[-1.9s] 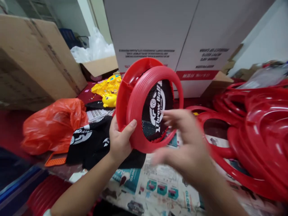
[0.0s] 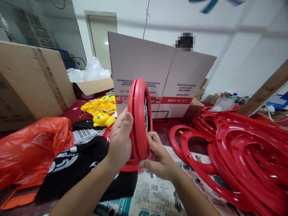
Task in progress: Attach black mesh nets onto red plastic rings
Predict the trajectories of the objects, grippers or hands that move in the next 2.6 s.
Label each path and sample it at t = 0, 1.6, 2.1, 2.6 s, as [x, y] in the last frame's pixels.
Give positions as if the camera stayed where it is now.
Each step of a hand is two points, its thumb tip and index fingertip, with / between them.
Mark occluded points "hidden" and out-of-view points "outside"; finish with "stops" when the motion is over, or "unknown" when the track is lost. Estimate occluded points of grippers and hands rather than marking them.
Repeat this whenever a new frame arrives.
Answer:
red ring disc with black mesh: [140, 123] outside hidden hidden
right hand: [137, 165]/[137, 127] [207, 199]/[205, 154] unknown

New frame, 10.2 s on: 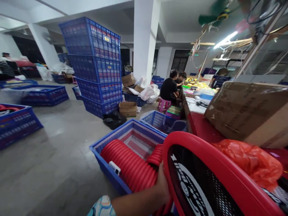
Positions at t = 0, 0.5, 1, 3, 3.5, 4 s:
red ring disc with black mesh: [216, 189] [217, 197] [209, 200] [211, 215] outside outside
left hand: [168, 160]/[188, 164] [186, 180]/[214, 194] [184, 186]/[199, 199] unknown

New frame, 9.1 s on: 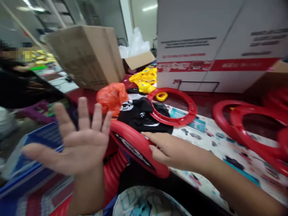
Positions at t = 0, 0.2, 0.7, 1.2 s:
red ring disc with black mesh: [134, 149] [133, 147] [126, 144] [109, 155]
left hand: [30, 143]/[73, 103] [23, 144]/[59, 103] [54, 164]/[78, 111] [104, 159]/[109, 147]
right hand: [145, 145]/[136, 146] [148, 140]/[141, 130] [133, 150]/[136, 136] [117, 165]/[117, 148]

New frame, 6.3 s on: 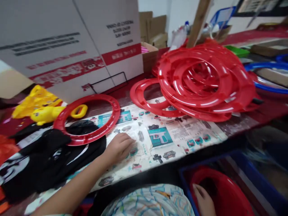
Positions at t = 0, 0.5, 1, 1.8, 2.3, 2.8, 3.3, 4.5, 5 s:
red plastic ring: [88, 119] [88, 117] [108, 115] [106, 110] [106, 109] [113, 108] [82, 114] [82, 114] [105, 124]
black mesh net with white logo: [68, 153] [68, 153] [68, 153] [58, 145] outside outside outside [80, 195] [69, 182]
left hand: [133, 143]/[136, 143] [109, 132]/[105, 126] [121, 135]/[126, 126] [34, 133]/[38, 135] outside unknown

